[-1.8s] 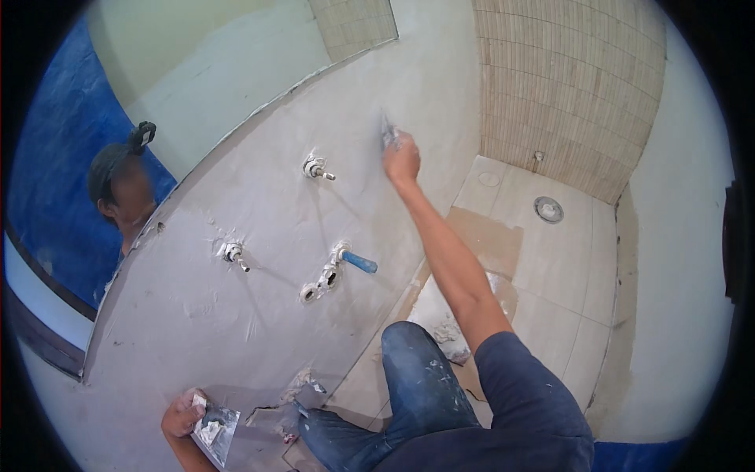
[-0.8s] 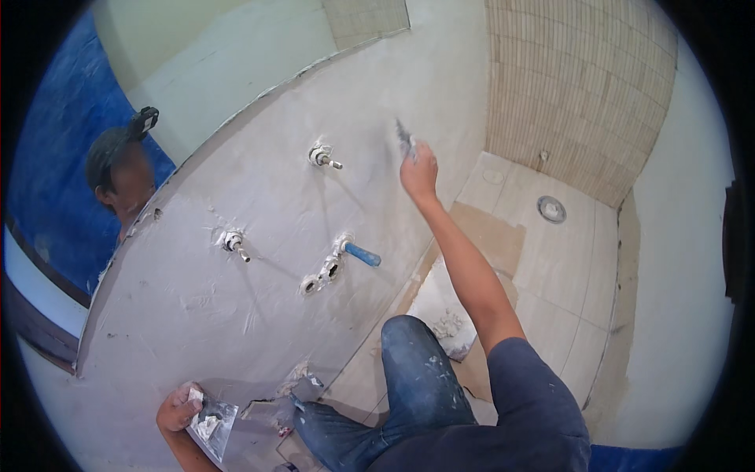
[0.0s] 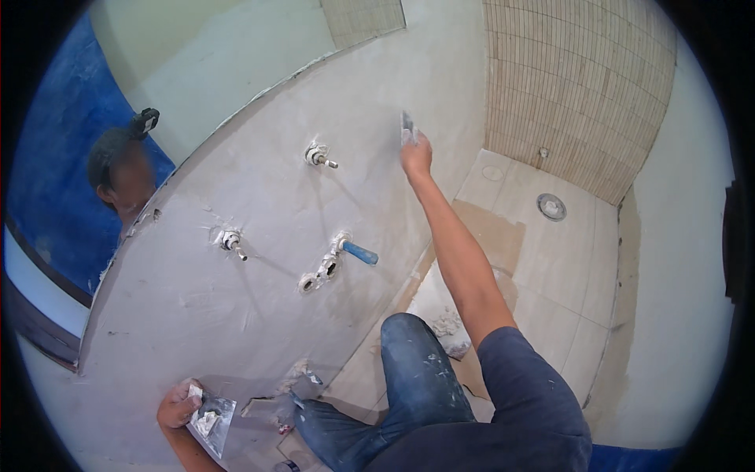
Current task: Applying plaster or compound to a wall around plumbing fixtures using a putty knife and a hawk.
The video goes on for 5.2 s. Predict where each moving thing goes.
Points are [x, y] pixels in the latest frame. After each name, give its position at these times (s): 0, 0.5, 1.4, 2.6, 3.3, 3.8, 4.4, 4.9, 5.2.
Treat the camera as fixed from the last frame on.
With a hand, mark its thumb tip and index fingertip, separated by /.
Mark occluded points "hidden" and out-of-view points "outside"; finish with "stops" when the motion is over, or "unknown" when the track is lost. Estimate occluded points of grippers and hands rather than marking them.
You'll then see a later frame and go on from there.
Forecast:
metal putty knife with plaster smears: [408, 127] [407, 157] [378, 159] [380, 181] [375, 210] [356, 339] [324, 397] [325, 411] [327, 362]
wide steel scraper loaded with plaster: [210, 420] [209, 422] [212, 428] [211, 425] [213, 421] [298, 407] [298, 415] [318, 416] [287, 430]
left hand: [198, 397]/[197, 393] [197, 400]/[195, 394] [198, 406]/[197, 400] [198, 404]/[197, 398] [198, 402]/[198, 395] [274, 399]/[275, 385] [280, 416]/[280, 407] [296, 412]/[291, 400] [268, 430]/[265, 419]
right hand: [406, 137]/[409, 131] [407, 169]/[407, 154] [381, 161]/[386, 152] [385, 189]/[377, 171] [380, 214]/[373, 198] [379, 338]/[360, 331] [353, 400]/[319, 411] [353, 414]/[331, 430] [359, 355]/[325, 366]

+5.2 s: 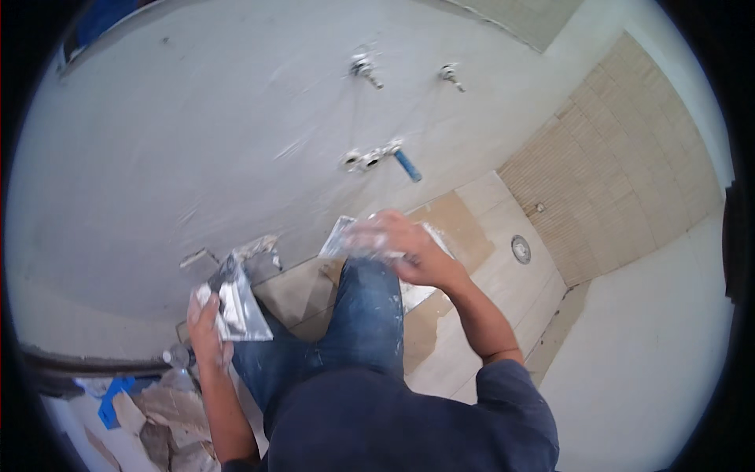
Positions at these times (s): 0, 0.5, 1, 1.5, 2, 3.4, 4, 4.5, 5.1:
metal putty knife with plaster smears: [354, 240] [460, 141] [429, 141] [413, 116] [443, 129] [382, 216] [358, 273] [355, 266] [323, 286]
wide steel scraper loaded with plaster: [235, 303] [237, 322] [239, 317] [238, 320] [251, 320] [276, 303] [283, 300] [264, 284] [281, 286]
left hand: [215, 294]/[214, 279] [217, 312]/[214, 296] [220, 308]/[220, 296] [225, 311]/[222, 297] [233, 310]/[230, 293] [256, 296]/[258, 282] [268, 287]/[269, 277] [239, 272]/[243, 257] [256, 266]/[263, 253]
right hand: [386, 248]/[356, 240] [460, 142]/[460, 138] [433, 140]/[436, 132] [423, 127]/[431, 112] [435, 130]/[440, 127] [397, 229]/[391, 216] [361, 270]/[348, 250] [377, 252]/[349, 248] [349, 320]/[321, 313]

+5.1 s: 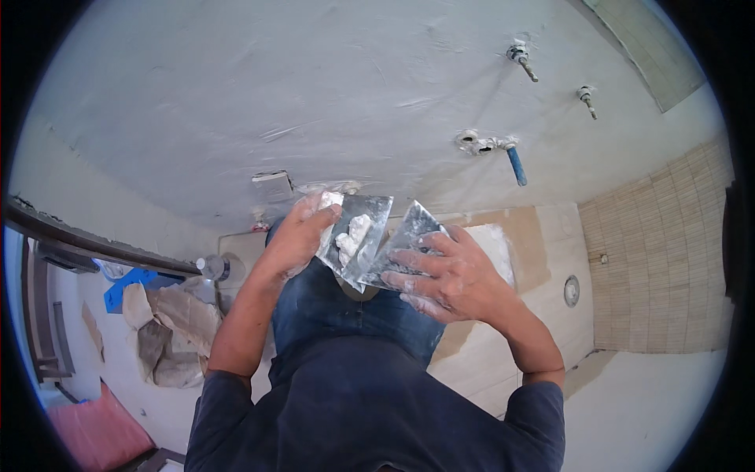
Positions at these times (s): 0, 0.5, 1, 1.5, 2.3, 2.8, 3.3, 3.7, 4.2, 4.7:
metal putty knife with plaster smears: [403, 249] [394, 243] [540, 158] [560, 111] [559, 104] [538, 97] [547, 57] [534, 52] [553, 62] [543, 50]
wide steel scraper loaded with plaster: [354, 235] [348, 216] [309, 231] [305, 243] [311, 249] [306, 247] [310, 248] [312, 248] [330, 248] [316, 247]
left hand: [337, 205]/[346, 195] [323, 196]/[318, 183] [291, 213]/[294, 200] [287, 226]/[291, 213] [291, 230]/[295, 216] [288, 233]/[292, 217] [293, 233]/[298, 219] [295, 233]/[300, 221] [312, 228]/[317, 218] [299, 230]/[306, 219]
right hand: [416, 292]/[392, 276] [397, 287]/[377, 266] [544, 168]/[536, 156] [560, 122]/[566, 111] [546, 112]/[571, 93] [535, 117]/[536, 93] [550, 81]/[531, 65] [544, 79]/[525, 66] [564, 88]/[536, 69] [548, 78]/[528, 62]

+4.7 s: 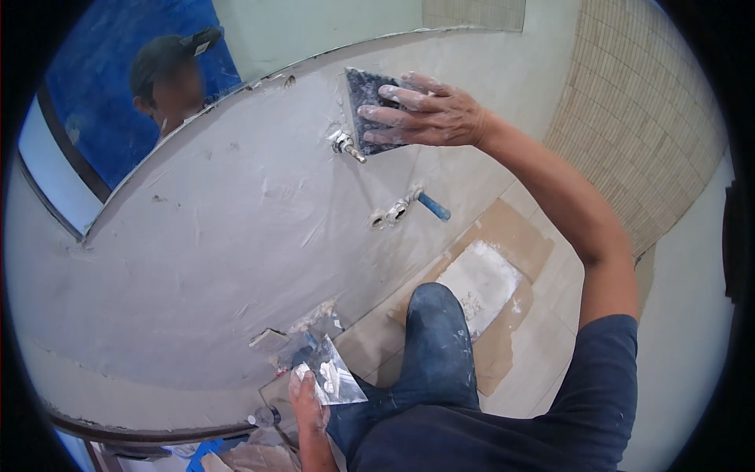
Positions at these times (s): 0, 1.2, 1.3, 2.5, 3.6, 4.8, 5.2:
metal putty knife with plaster smears: [375, 110] [398, 96] [409, 95] [375, 345] [426, 110] [390, 82] [394, 94]
wide steel scraper loaded with plaster: [329, 375] [333, 372] [334, 372] [340, 342] [313, 367] [316, 367] [320, 367]
left hand: [309, 371]/[309, 358] [310, 368]/[310, 355] [311, 367]/[311, 354] [310, 340]/[303, 325] [289, 366]/[284, 353] [297, 367]/[291, 352] [298, 366]/[291, 351]
right hand: [398, 128]/[370, 135] [423, 110]/[381, 115] [432, 112]/[390, 115] [398, 362]/[364, 361] [425, 130]/[434, 110] [394, 110]/[392, 79] [412, 117]/[376, 85]

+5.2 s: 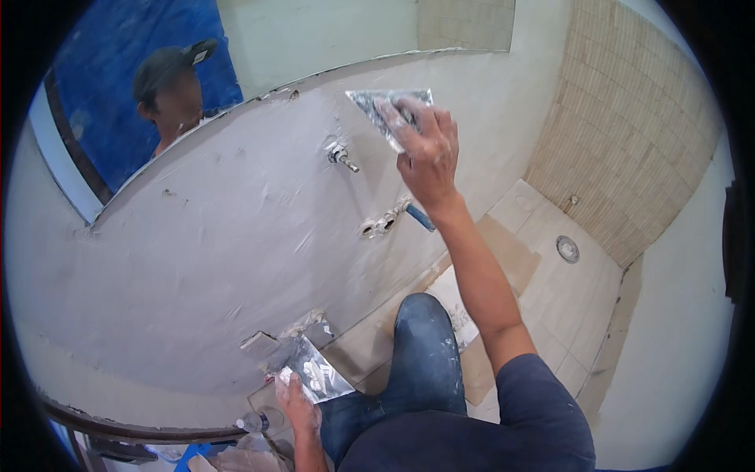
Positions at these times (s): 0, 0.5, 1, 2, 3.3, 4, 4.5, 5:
metal putty knife with plaster smears: [392, 113] [374, 100] [382, 155] [363, 157] [375, 99] [392, 141] [380, 140] [421, 168]
right hand: [405, 134]/[379, 105] [388, 116]/[359, 96] [393, 170]/[367, 154] [384, 165]/[372, 133] [390, 112]/[362, 97] [400, 158]/[377, 139] [386, 154]/[362, 139] [422, 175]/[420, 153]

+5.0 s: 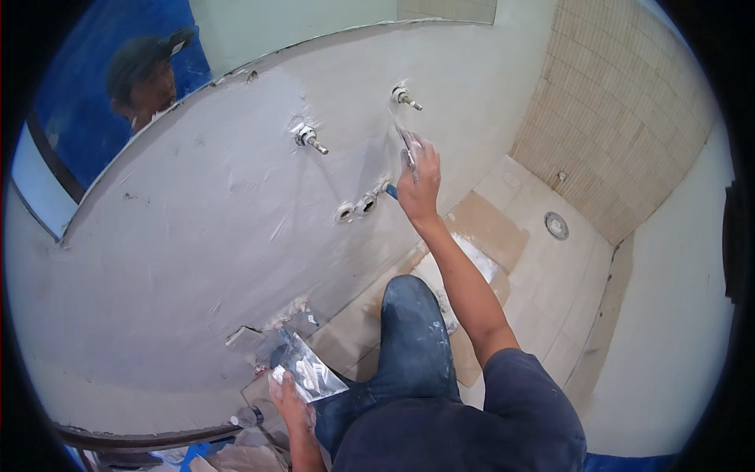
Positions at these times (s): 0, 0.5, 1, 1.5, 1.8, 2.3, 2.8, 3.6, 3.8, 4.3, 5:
metal putty knife with plaster smears: [407, 146] [361, 142] [391, 156] [399, 165] [333, 181] [323, 369] [392, 197] [312, 267] [308, 231] [309, 280] [353, 315]
wide steel scraper loaded with plaster: [307, 371] [308, 370] [311, 370] [311, 369] [311, 369] [295, 343] [297, 367] [267, 396] [266, 396] [272, 396] [304, 368]
left hand: [285, 371]/[282, 359] [288, 371]/[282, 359] [289, 368]/[286, 356] [289, 367]/[286, 354] [290, 367]/[286, 353] [282, 356]/[282, 344] [276, 368]/[276, 356] [249, 402]/[247, 389] [248, 403]/[244, 392] [253, 400]/[252, 389] [282, 370]/[279, 358]
right hand: [409, 155]/[406, 130] [369, 166]/[365, 129] [385, 178]/[386, 144] [388, 171]/[396, 148] [337, 193]/[340, 161] [351, 372]/[321, 374] [386, 198]/[382, 175] [332, 271]/[302, 259] [318, 250]/[294, 232] [322, 287]/[313, 276] [352, 314]/[343, 309]

